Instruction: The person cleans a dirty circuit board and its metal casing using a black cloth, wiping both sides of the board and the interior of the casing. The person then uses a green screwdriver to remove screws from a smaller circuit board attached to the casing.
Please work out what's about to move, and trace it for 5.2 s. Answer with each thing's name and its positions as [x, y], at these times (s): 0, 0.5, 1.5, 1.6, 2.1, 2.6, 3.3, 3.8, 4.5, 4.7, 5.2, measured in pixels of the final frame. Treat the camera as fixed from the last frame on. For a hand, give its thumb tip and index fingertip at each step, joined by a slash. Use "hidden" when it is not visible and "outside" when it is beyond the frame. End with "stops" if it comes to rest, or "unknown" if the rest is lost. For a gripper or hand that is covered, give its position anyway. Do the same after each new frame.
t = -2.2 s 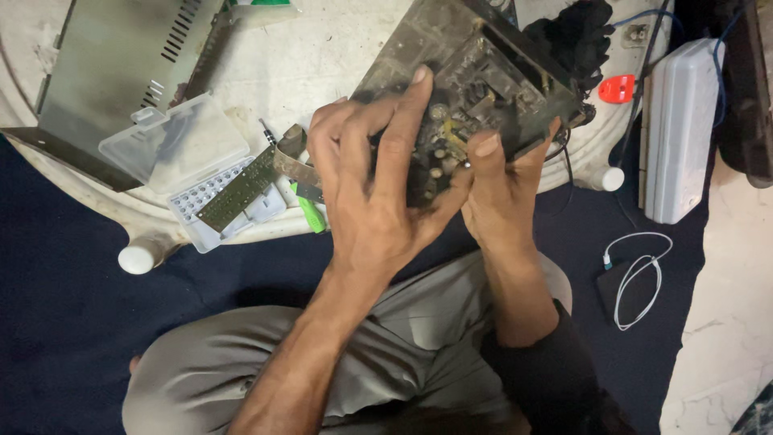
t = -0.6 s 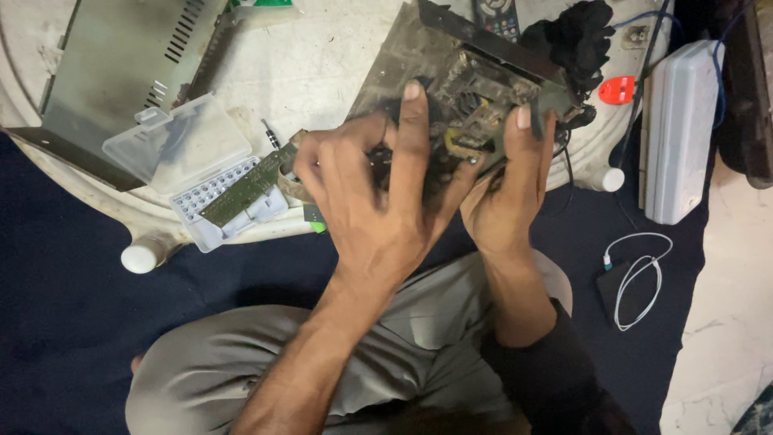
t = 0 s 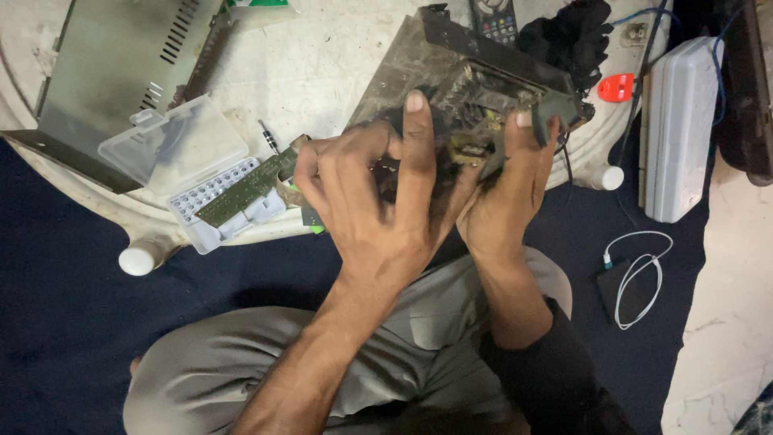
dusty metal chassis with circuit boards: [449, 118] [455, 117] [476, 122] [476, 123] [475, 123] [474, 120] [474, 117] [464, 115] stops
narrow green display circuit board: [248, 187] [249, 188] [260, 206] [263, 209] [273, 220] [273, 214] [274, 210] [270, 204] [269, 209] [268, 206] [278, 206]
left hand: [475, 165]/[421, 101] [485, 163]/[435, 99] [419, 179]/[434, 93] [420, 171]/[437, 97] [418, 151]/[417, 93] [423, 168]/[409, 91] [426, 156]/[422, 107] [442, 165]/[454, 118] [452, 165]/[439, 111] [440, 166]/[439, 112] [439, 165]/[435, 105]
right hand: [470, 147]/[522, 118] [487, 134]/[509, 98] [522, 93]/[522, 70] [521, 93]/[523, 70] [518, 98]/[520, 77] [518, 102]/[521, 95] [519, 100]/[527, 83] [501, 96]/[503, 75] [493, 100]/[514, 74] [490, 97]/[517, 73] [481, 102]/[519, 62]

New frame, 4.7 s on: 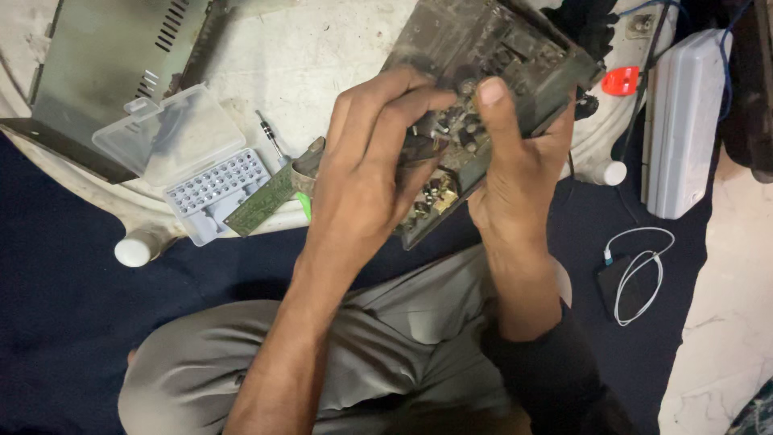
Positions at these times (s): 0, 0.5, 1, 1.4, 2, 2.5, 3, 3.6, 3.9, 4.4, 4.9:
dusty metal chassis with circuit boards: [465, 111] [482, 102] [469, 105] [471, 127] [470, 145] [466, 132] [463, 120] [467, 116] [440, 106] [409, 75] [373, 69]
narrow green display circuit board: [268, 198] [277, 198] [272, 200] [272, 202] [257, 203] [245, 204] [266, 164] [296, 109] [321, 115] [305, 78] [298, 68]
left hand: [440, 160]/[439, 103] [439, 159]/[435, 96] [440, 159]/[434, 97] [447, 156]/[419, 99] [312, 79]/[332, 63] [334, 172]/[353, 124] [313, 163]/[313, 140] [309, 129]/[284, 94] [345, 117]/[309, 75] [338, 100]/[310, 73] [316, 72]/[308, 62]
right hand: [490, 90]/[518, 66] [482, 95]/[520, 56] [480, 88]/[509, 61] [483, 97]/[488, 58] [504, 90]/[525, 39] [510, 78]/[533, 30] [525, 62]/[545, 36] [513, 67]/[544, 39] [482, 63]/[514, 33] [457, 48]/[476, 16] [407, 75]/outside

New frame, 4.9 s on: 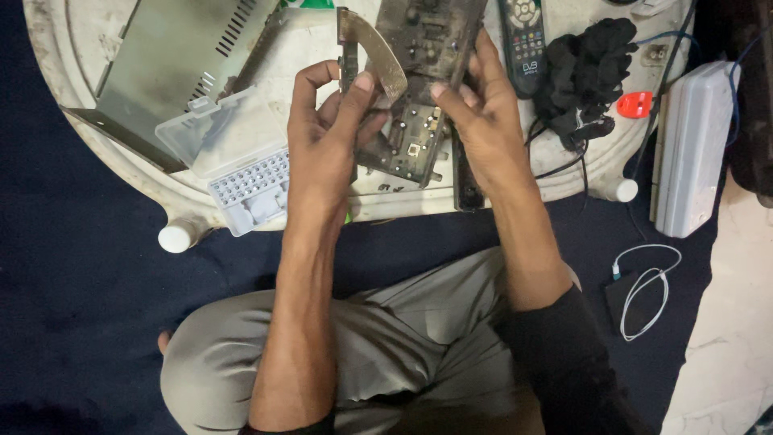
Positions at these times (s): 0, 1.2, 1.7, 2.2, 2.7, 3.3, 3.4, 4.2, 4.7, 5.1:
dusty metal chassis with circuit boards: [417, 75] [390, 74] stops
narrow green display circuit board: [348, 75] [362, 95] [399, 119] [414, 115] [406, 108] [423, 122] stops
long black plastic front panel: [465, 163] [469, 104] [467, 114] [467, 99] stops
left hand: [362, 80]/[353, 73] [381, 95]/[362, 81] [417, 122]/[386, 87] [421, 123]/[405, 94] [399, 108]/[396, 87] [408, 123]/[410, 105] [416, 125]/[415, 106] [422, 136]/[417, 110] [414, 133]/[412, 108] [410, 126]/[412, 107]
right hand: [435, 91]/[475, 26] [447, 147]/[492, 103] [428, 140]/[463, 93] [484, 104]/[468, 66] [491, 103]/[464, 66] [491, 107]/[469, 65] [489, 107]/[471, 65] [497, 102]/[463, 83] [495, 107]/[460, 80] [499, 107]/[456, 94]

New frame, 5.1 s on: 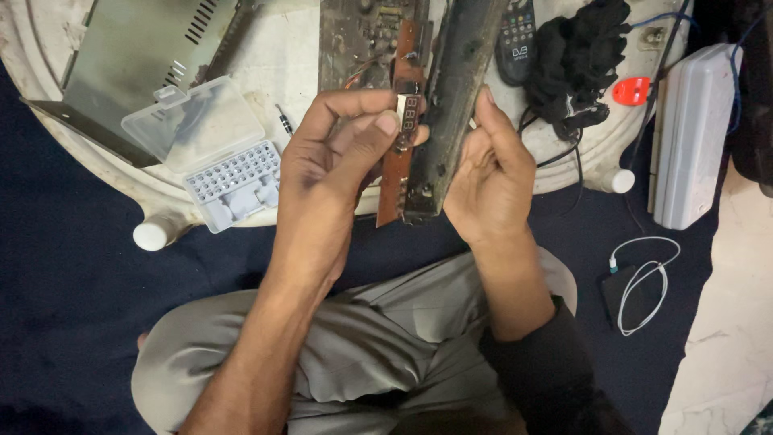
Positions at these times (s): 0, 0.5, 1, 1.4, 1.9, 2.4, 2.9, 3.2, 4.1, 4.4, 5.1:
narrow green display circuit board: [403, 123] [397, 126] [399, 124] [407, 125] [414, 122] [416, 118] [416, 117] [416, 115] [412, 117] [415, 122] [429, 126]
long black plastic front panel: [453, 94] [458, 91] [456, 89] [453, 90] [446, 85] [445, 85] [444, 85] [443, 90] stops
left hand: [390, 124]/[393, 102] [381, 130]/[386, 108] [385, 126]/[389, 108] [395, 131]/[393, 108] [421, 139]/[405, 104] [427, 140]/[407, 113] [427, 140]/[407, 119] [422, 137]/[403, 114] [417, 137]/[401, 121] [426, 138]/[409, 128] [421, 149]/[407, 122]
right hand: [493, 98]/[445, 84] [497, 106]/[448, 77] [491, 102]/[455, 77] [486, 101]/[458, 73] [470, 107]/[445, 82] [462, 106]/[440, 75] [462, 108]/[437, 75] [462, 104]/[437, 77] [450, 109]/[433, 80] [452, 108]/[429, 84] [442, 111]/[441, 96]

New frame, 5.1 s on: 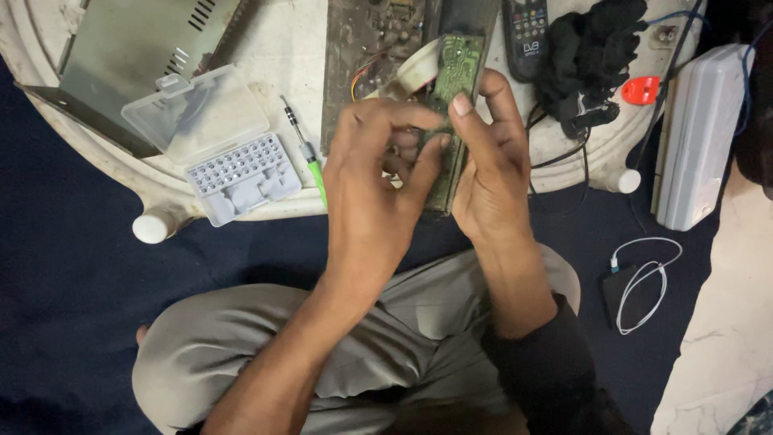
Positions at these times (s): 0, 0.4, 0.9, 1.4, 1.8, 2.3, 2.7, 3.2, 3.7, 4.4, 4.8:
long black plastic front panel: [459, 82] [458, 81] [459, 82] [459, 83] [461, 83] [461, 85] [461, 85] [461, 82] [456, 86] [468, 96] [464, 93]
left hand: [437, 142]/[426, 114] [437, 149]/[409, 107] [440, 152]/[406, 117] [441, 152]/[409, 118] [437, 143]/[409, 112] [434, 142]/[411, 116] [430, 142]/[408, 116] [432, 143]/[402, 114] [429, 156]/[403, 121] [447, 162]/[414, 132] [442, 167]/[409, 132]
right hand: [461, 103]/[459, 87] [458, 114]/[461, 78] [459, 115]/[459, 87] [465, 112]/[459, 91] [464, 110]/[461, 83] [462, 113]/[464, 84] [453, 136]/[454, 84] [455, 129]/[452, 81] [451, 135]/[461, 82] [465, 148]/[468, 82] [462, 152]/[454, 97]

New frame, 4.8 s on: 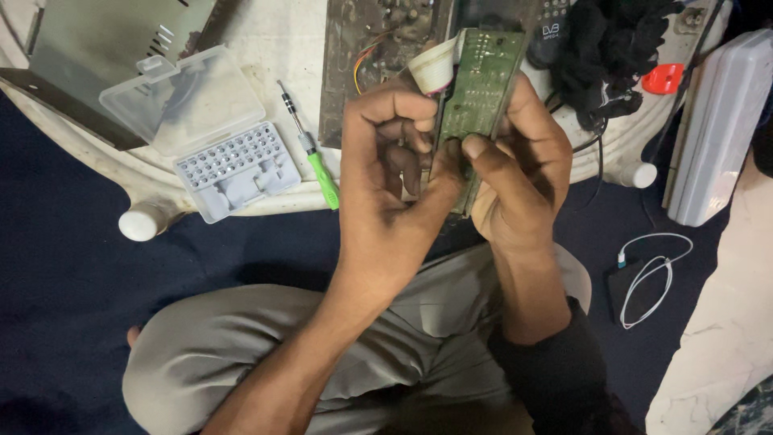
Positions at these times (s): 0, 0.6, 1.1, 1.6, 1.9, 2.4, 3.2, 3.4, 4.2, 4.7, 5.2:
narrow green display circuit board: [470, 122] [465, 125] [457, 129] [443, 133] [438, 135] [440, 139] [439, 140] [436, 140] [438, 142] [438, 147] [436, 148]
long black plastic front panel: [483, 82] [478, 85] [461, 89] [441, 93] [434, 94] [437, 97] [432, 90] [433, 90] [435, 93] [433, 95] [430, 99]
left hand: [457, 164]/[425, 126] [452, 158]/[424, 123] [427, 103]/[440, 55] [437, 103]/[423, 59] [429, 97]/[409, 51] [430, 108]/[424, 62] [435, 104]/[415, 52] [431, 104]/[413, 54] [425, 102]/[407, 65] [419, 108]/[396, 81] [416, 107]/[390, 79]
right hand: [477, 147]/[472, 85] [479, 152]/[469, 80] [469, 152]/[455, 74] [459, 152]/[445, 78] [459, 153]/[432, 71] [460, 154]/[433, 83] [458, 150]/[435, 64] [456, 152]/[433, 67] [431, 157]/[449, 61] [433, 161]/[447, 66] [434, 163]/[455, 53]

